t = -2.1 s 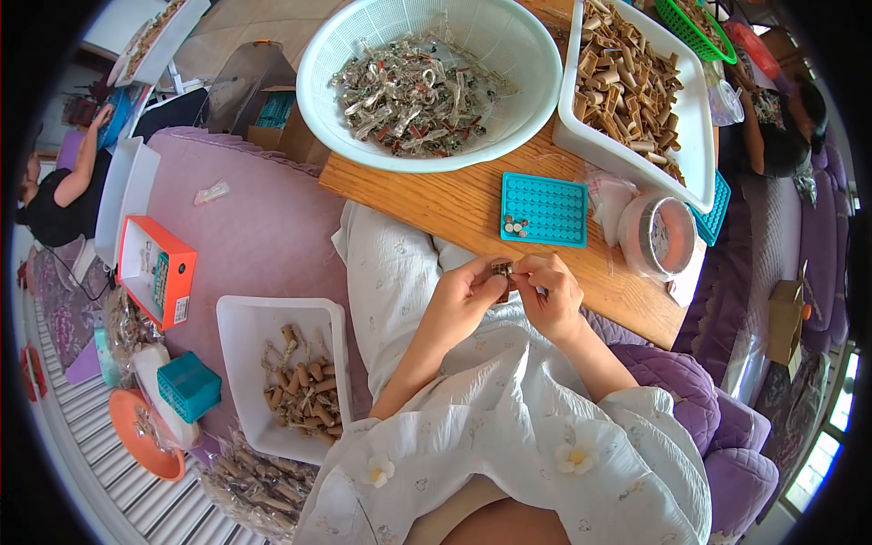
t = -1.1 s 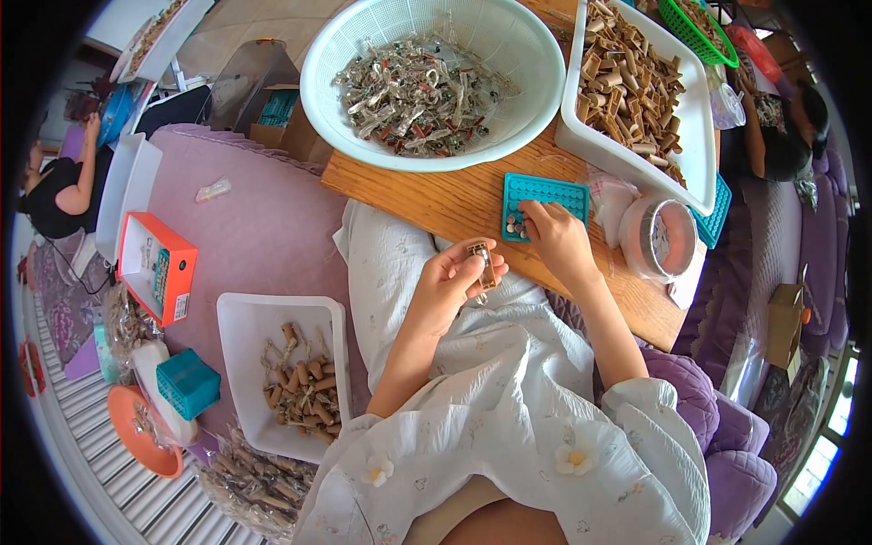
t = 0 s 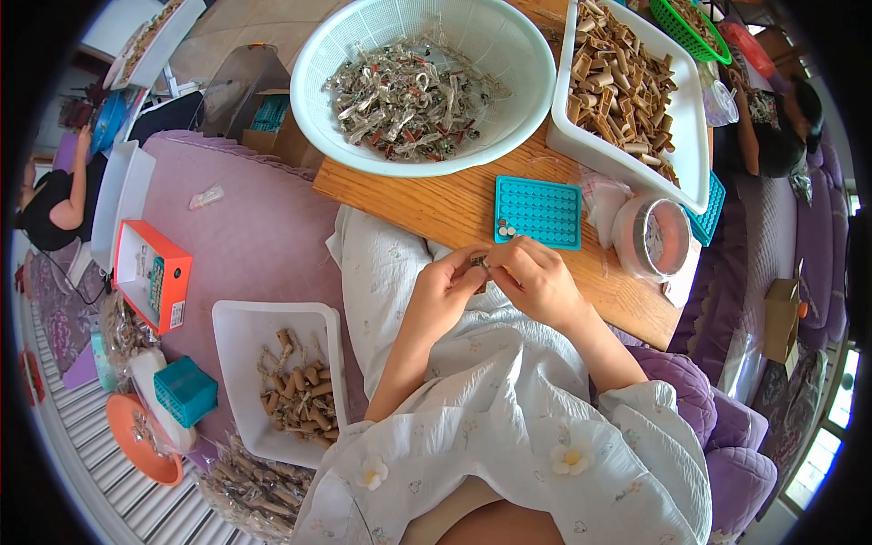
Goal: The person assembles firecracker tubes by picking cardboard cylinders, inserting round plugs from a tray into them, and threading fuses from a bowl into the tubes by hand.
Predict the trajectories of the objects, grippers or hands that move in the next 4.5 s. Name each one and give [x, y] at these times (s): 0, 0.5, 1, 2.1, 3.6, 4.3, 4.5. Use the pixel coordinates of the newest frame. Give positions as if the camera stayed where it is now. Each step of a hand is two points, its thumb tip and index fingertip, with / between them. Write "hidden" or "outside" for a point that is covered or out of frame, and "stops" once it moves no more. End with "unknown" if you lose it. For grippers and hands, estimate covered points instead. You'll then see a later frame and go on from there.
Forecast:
brown tube shell with wired insert: [478, 268] [474, 273] [493, 275] [454, 280] [463, 174] [439, 197] [458, 188]
brown half-tube cover: hidden hidden hidden [599, 77] [598, 131] [466, 200] [472, 192]
left hand: [483, 271]/[492, 256] [476, 273]/[488, 261] [493, 284]/[505, 271] [466, 287]/[475, 275] [435, 178]/[440, 117] [451, 222]/[439, 159] [468, 211]/[458, 154]
right hand: [500, 267]/[501, 263] [492, 272]/[490, 261] [503, 282]/[490, 269] [591, 74]/[596, 65] [598, 145]/[600, 116] [469, 226]/[476, 193] [472, 215]/[479, 185]

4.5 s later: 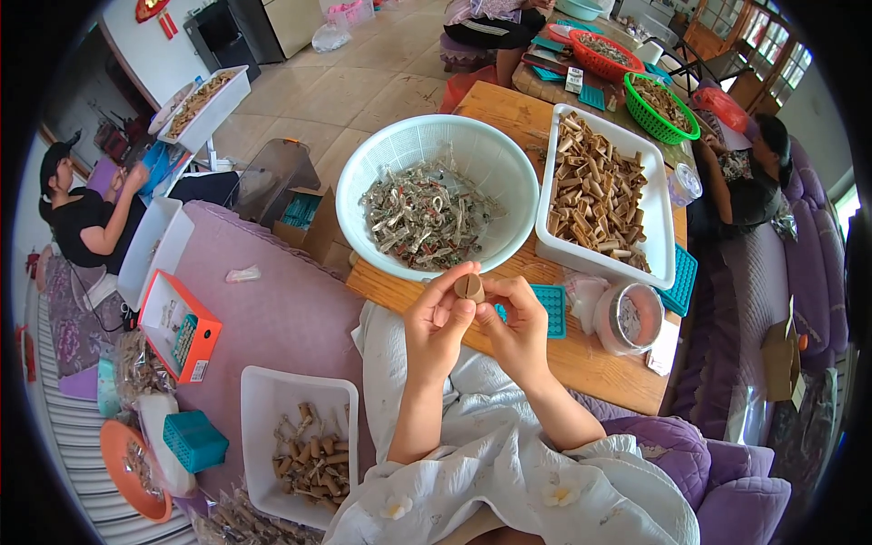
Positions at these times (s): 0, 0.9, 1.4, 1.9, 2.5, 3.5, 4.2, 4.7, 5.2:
brown tube shell with wired insert: [465, 287] [476, 285] hidden hidden hidden [521, 323] [507, 298] [511, 306] [521, 316]
brown half-tube cover: [474, 290] [481, 285] hidden hidden hidden [524, 325] [512, 301] [516, 312] [524, 319]
left hand: [471, 302]/[465, 264] [480, 290]/[493, 274] [357, 268]/[356, 275] [366, 267]/[368, 288] [367, 265]/[367, 285] [546, 320]/[541, 319] [506, 307]/[522, 287] [502, 306]/[515, 287] [515, 312]/[527, 298]
right hand: [474, 307]/[479, 286] [477, 313]/[482, 285] [638, 317]/[640, 305] [625, 317]/[627, 311] [648, 303]/[649, 295] [561, 320]/[565, 305] [559, 311]/[565, 309] [546, 317]/[551, 308] [543, 322]/[545, 308]

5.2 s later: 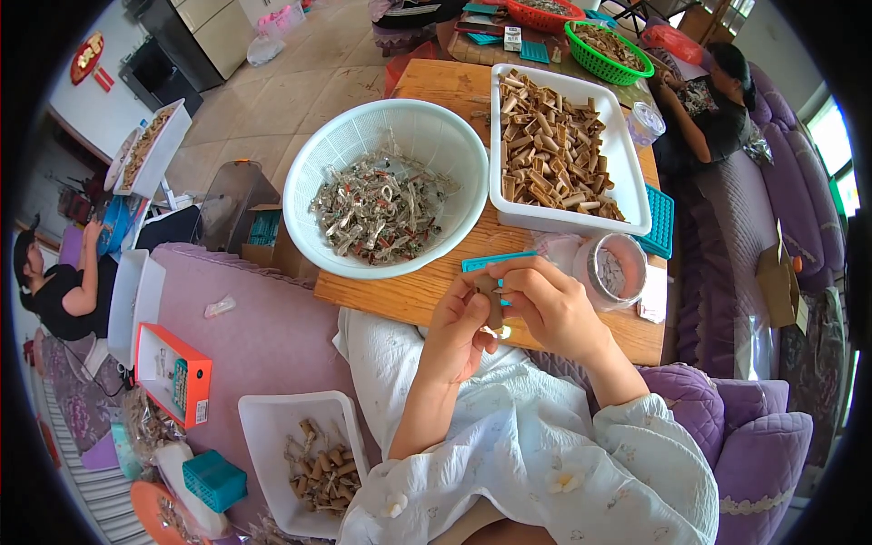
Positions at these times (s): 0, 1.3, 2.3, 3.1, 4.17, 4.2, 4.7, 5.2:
brown tube shell with wired insert: [486, 297] [482, 297] [502, 259] [415, 315] hidden hidden hidden hidden
brown half-tube cover: [490, 300] [486, 298] [505, 259] [421, 315] hidden hidden hidden hidden
brown half-tube shell: hidden hidden hidden hidden [566, 141] [566, 132] [369, 463] [384, 476]
left hand: [479, 294]/[490, 275] [475, 280]/[482, 279] [482, 316]/[450, 278] [429, 319]/[437, 281] [301, 437]/[285, 433] [308, 425]/[295, 418] [498, 349]/[535, 387] [455, 344]/[519, 375]
right hand: [512, 299]/[509, 284] [497, 298]/[495, 277] [499, 276]/[496, 256] [428, 331]/[439, 296] [552, 145]/[559, 142] [556, 140]/[562, 136] [378, 475]/[350, 466] [399, 485]/[371, 484]

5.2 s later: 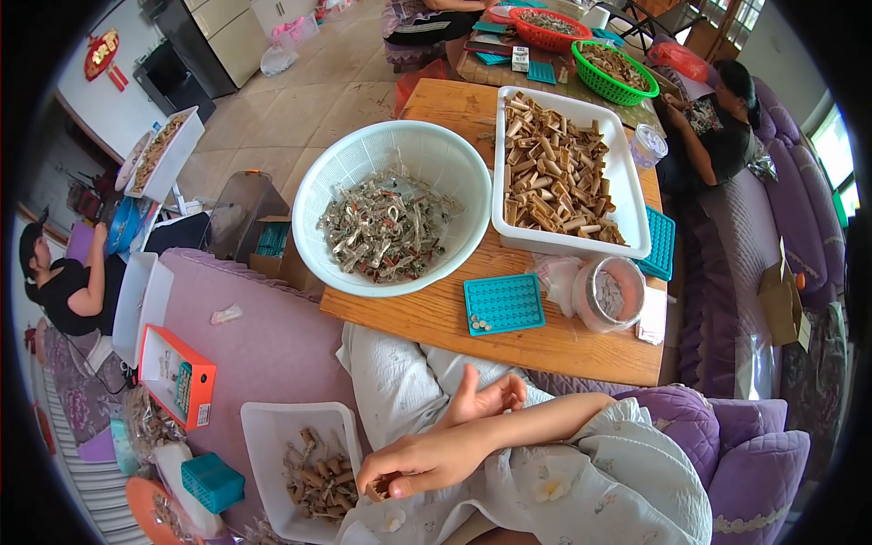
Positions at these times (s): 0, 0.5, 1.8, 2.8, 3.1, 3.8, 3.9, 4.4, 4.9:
brown half-tube shell: [381, 485] [389, 488] [404, 492] [411, 493] [409, 487] [432, 501] [429, 501] stops
left hand: [455, 362]/[516, 394] [414, 361]/[491, 382] [466, 375]/[519, 414] [478, 374]/[511, 417] [478, 368]/[517, 410] [513, 417]/[525, 421] [514, 424]/[521, 422] stops
right hand: [396, 494]/[368, 492] [405, 497]/[378, 495] [418, 497]/[392, 498] [425, 499]/[401, 498] [424, 493]/[400, 491] [445, 506]/[423, 505] stops

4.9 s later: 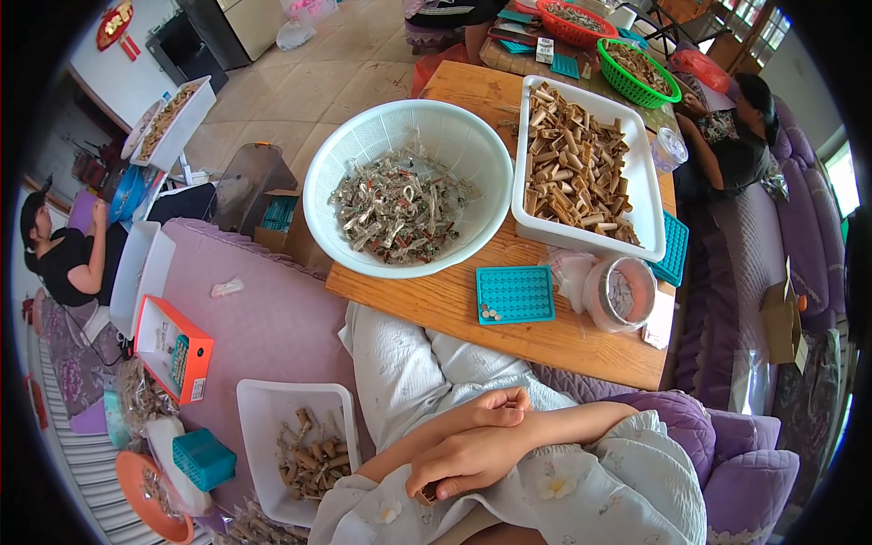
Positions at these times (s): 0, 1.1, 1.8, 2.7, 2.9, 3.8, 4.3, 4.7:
brown half-tube shell: [425, 493] [426, 483] [424, 494] [429, 487] [425, 495] [427, 498] [406, 484] [449, 445]
left hand: [520, 415]/[520, 417] [519, 405]/[534, 409] [517, 412]/[511, 417] [512, 402]/[523, 403] [513, 413]/[527, 408] [518, 419]/[517, 417] [509, 418]/[516, 422] [460, 390]/[469, 400]
right hand: [442, 498]/[417, 495] [440, 491]/[417, 488] [440, 502]/[416, 500] [442, 495]/[422, 494] [439, 500]/[418, 500] [441, 503]/[417, 503] [420, 492]/[398, 489] [457, 461]/[434, 457]

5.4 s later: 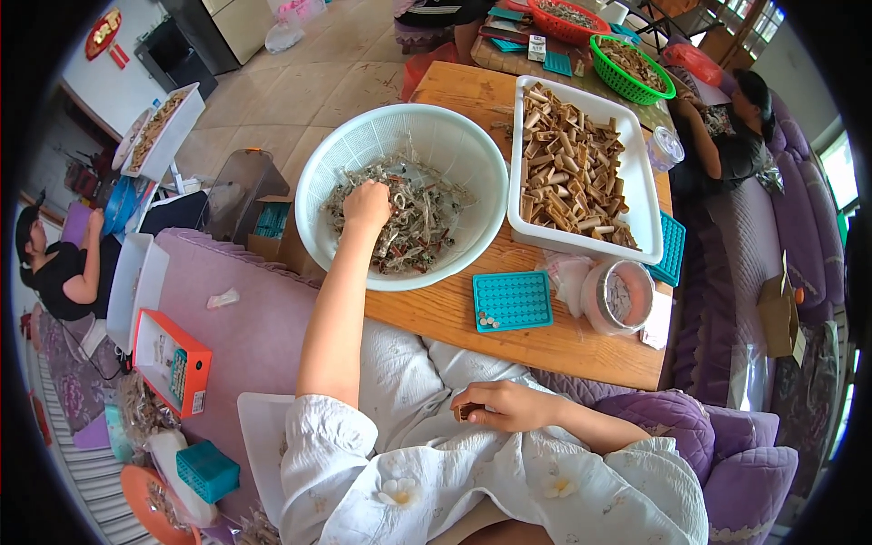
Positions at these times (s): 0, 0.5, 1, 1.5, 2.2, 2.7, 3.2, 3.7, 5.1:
brown half-tube shell: [467, 410] [470, 402] [469, 405] [621, 268] [530, 309] [532, 303] [473, 294] [462, 299] [448, 302]
small insert with silver wire bundle: hidden [359, 131] [387, 181] [468, 279] [487, 334] [483, 336] [461, 309] [460, 302] [462, 310]
left hand: [383, 201]/[383, 197] [364, 143]/[365, 141] [380, 169]/[384, 169] [471, 286]/[473, 265] [490, 339]/[472, 329] [482, 334]/[471, 322] [468, 312]/[452, 289] [463, 306]/[445, 273] [441, 302]/[447, 282]
right hand: [472, 421]/[458, 409] [476, 413]/[464, 401] [474, 415]/[461, 402] [611, 283]/[592, 262] [547, 325]/[513, 308] [541, 319]/[513, 301] [480, 299]/[465, 284] [476, 309]/[457, 293] [482, 315]/[488, 299]

